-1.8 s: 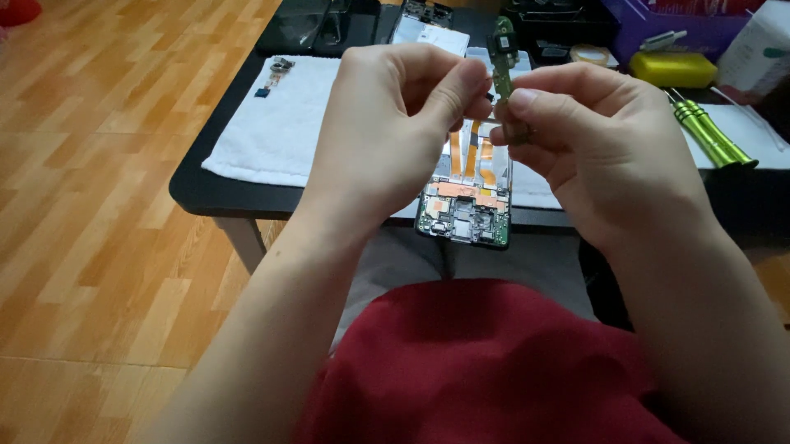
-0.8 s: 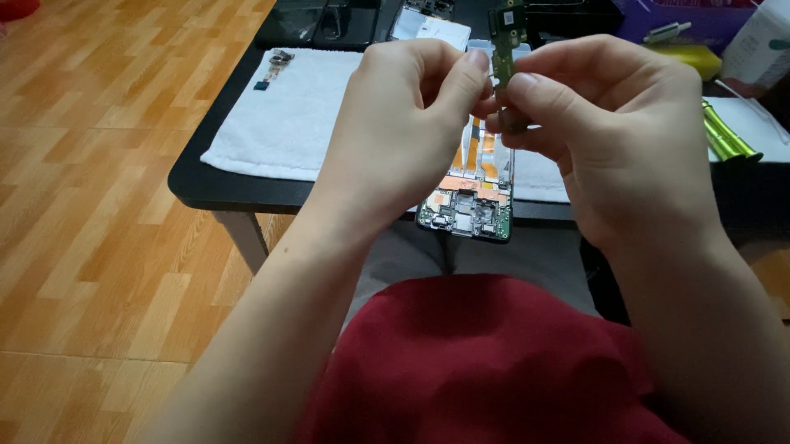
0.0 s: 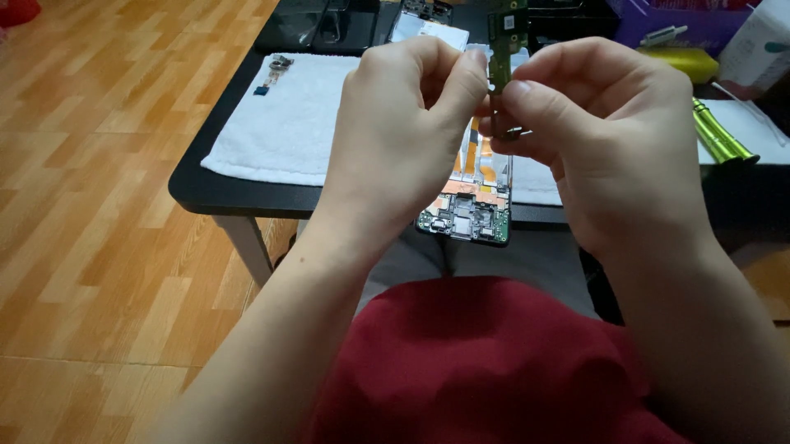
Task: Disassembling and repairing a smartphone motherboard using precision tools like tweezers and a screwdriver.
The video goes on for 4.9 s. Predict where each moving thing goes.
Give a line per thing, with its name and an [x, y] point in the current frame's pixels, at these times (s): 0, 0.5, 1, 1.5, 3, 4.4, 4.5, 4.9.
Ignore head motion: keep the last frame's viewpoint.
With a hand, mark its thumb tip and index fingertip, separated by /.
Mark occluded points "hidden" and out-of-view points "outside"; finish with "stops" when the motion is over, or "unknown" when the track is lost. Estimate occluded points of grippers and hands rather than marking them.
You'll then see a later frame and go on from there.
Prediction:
small green circuit board: [502, 67] [497, 67] [493, 64] [497, 61] [512, 41] [520, 38] stops
left hand: [482, 51]/[478, 108] [478, 50]/[471, 108] [472, 52]/[470, 107] [477, 53]/[473, 112] [503, 57]/[501, 62] [507, 52]/[511, 54] [504, 56]/[508, 58] [508, 55]/[511, 48]
right hand: [507, 91]/[512, 77] [497, 92]/[508, 68] [493, 84]/[496, 66] [487, 80]/[482, 96] [500, 61]/[494, 58] [511, 53]/[505, 48] [507, 57]/[504, 55] [511, 51]/[504, 51]

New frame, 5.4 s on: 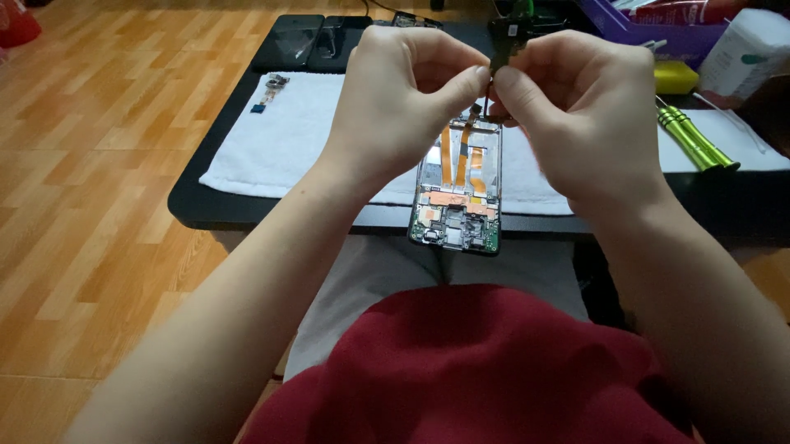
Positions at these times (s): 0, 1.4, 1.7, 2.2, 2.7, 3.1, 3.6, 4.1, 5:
small green circuit board: [501, 57] [507, 67] [507, 67] [511, 67] [514, 67] [514, 67] [509, 72] [491, 85] [475, 88]
left hand: [489, 74]/[493, 73] [494, 86]/[500, 78] [496, 84]/[501, 81] [498, 84]/[505, 75] [501, 82]/[503, 75] [502, 85]/[505, 78] [498, 87]/[500, 94] [482, 104]/[472, 88] [473, 99]/[475, 67]
right hand: [492, 73]/[493, 69] [499, 80]/[497, 75] [499, 81]/[496, 76] [503, 80]/[503, 78] [503, 80]/[504, 74] [509, 80]/[505, 71] [506, 89]/[502, 92] [493, 99]/[486, 89] [491, 95]/[472, 70]

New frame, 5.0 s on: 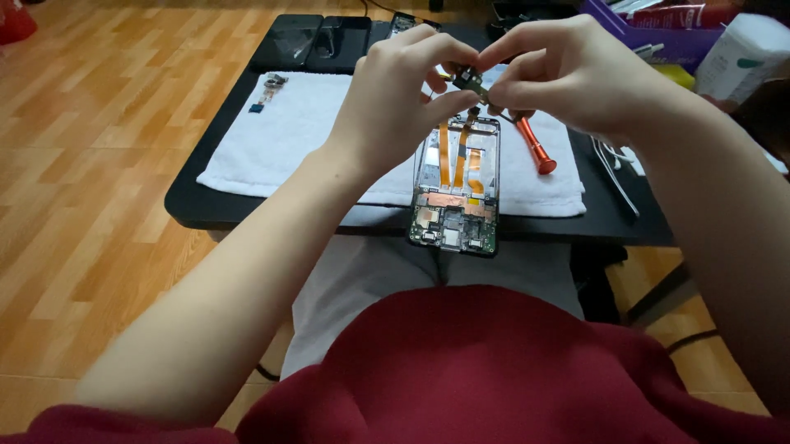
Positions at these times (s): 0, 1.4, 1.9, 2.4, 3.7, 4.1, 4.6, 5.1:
small green circuit board: [476, 88] [455, 108] [454, 119] [457, 124] [461, 129] stops
left hand: [475, 98]/[477, 67] [430, 111]/[434, 106] [432, 112]/[439, 110] [435, 121]/[441, 118] [443, 121]/[440, 128] [450, 120]/[441, 122] [450, 127]/[452, 124] [442, 125]/[446, 127]
right hand: [492, 95]/[473, 70] [457, 95]/[456, 94] [478, 109]/[471, 107] [480, 125]/[477, 121] [488, 131]/[489, 128] [488, 133]/[486, 120] [486, 143]/[484, 139] [486, 142]/[485, 140]

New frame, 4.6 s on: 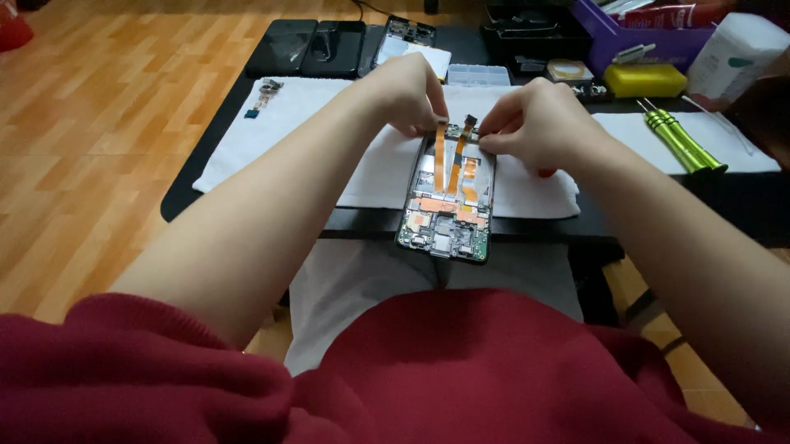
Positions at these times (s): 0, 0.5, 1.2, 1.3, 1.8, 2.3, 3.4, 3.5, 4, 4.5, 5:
small green circuit board: [457, 132] [458, 134] [457, 134] [456, 129] [420, 104] [377, 126] [385, 143] stops
opened smartphone with orange flex cables: [449, 189] [449, 190] [459, 192] [463, 188] [455, 168] [447, 148] [455, 144] stops
metal tweezers: [602, 175] [602, 175] [602, 175] [602, 175] [602, 175] [602, 175] [588, 117] [587, 123] [629, 146] stops
left hand: [445, 128]/[448, 125] [438, 127]/[442, 128] [437, 127]/[438, 129] [434, 125]/[433, 127] [408, 102]/[405, 109] [372, 135]/[367, 120] [386, 152]/[373, 121] [385, 152]/[375, 114] [492, 160]/[501, 145] [484, 153]/[488, 162] [489, 151]/[488, 158]
right hand: [482, 143]/[479, 139] [482, 143]/[481, 140] [482, 138]/[482, 142] [480, 134]/[477, 136] [531, 104]/[532, 106] [534, 98]/[538, 88] [602, 94]/[584, 96] [605, 107]/[596, 95] [624, 129]/[617, 140] [573, 138]/[596, 141] [579, 138]/[600, 143]

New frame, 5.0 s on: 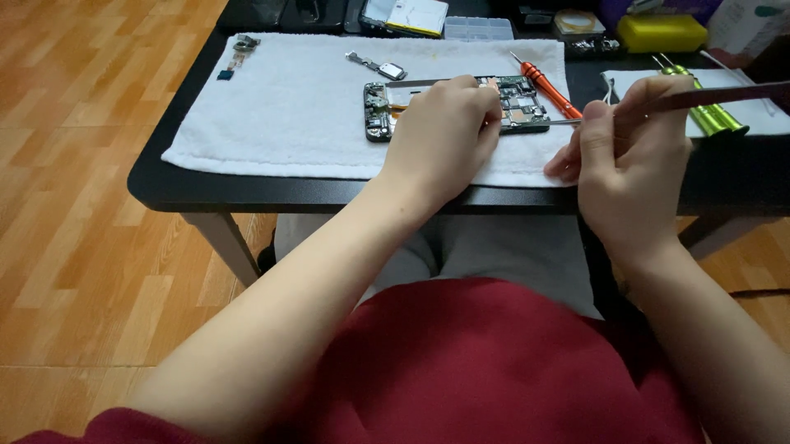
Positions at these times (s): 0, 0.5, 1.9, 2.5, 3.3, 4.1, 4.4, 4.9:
metal tweezers: [673, 102] [672, 104] [673, 119] [585, 84] [575, 112] [576, 135] [573, 140] [572, 150]
left hand: [491, 116]/[490, 124] [492, 113]/[485, 123] [490, 119]/[482, 135] [450, 110]/[444, 121] [456, 115]/[452, 115] [471, 120]/[472, 119] [463, 130]/[468, 127] [471, 124]/[469, 133]
right hand: [595, 100]/[618, 105] [595, 102]/[617, 104] [582, 108]/[605, 113] [571, 76]/[551, 99] [593, 111]/[561, 128] [578, 161]/[566, 143] [590, 132]/[573, 152] [591, 132]/[572, 165]

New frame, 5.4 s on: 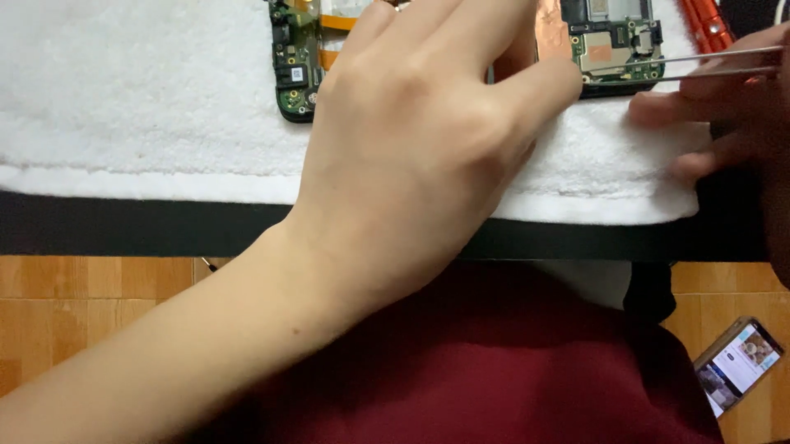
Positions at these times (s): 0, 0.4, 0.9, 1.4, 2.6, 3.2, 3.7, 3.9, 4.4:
metal tweezers: [726, 64] [725, 66] [725, 64] [726, 63] [734, 69] [730, 187] [713, 208] [712, 207] [717, 214]
left hand: [543, 30]/[522, 71] [534, 40]/[532, 91] [532, 45]/[555, 80] [515, 33]/[547, 86] [531, 47]/[563, 81] [545, 46]/[574, 75] [556, 54]/[580, 70] [560, 53]/[575, 72] [571, 54]/[588, 55]
right hand: [769, 47]/[709, 71] [768, 55]/[707, 71] [764, 205]/[698, 88] [759, 148]/[690, 67] outside/[704, 74] [706, 170]/[693, 169] [659, 167]/[646, 186] [655, 166]/[651, 187] [656, 162]/[662, 181]

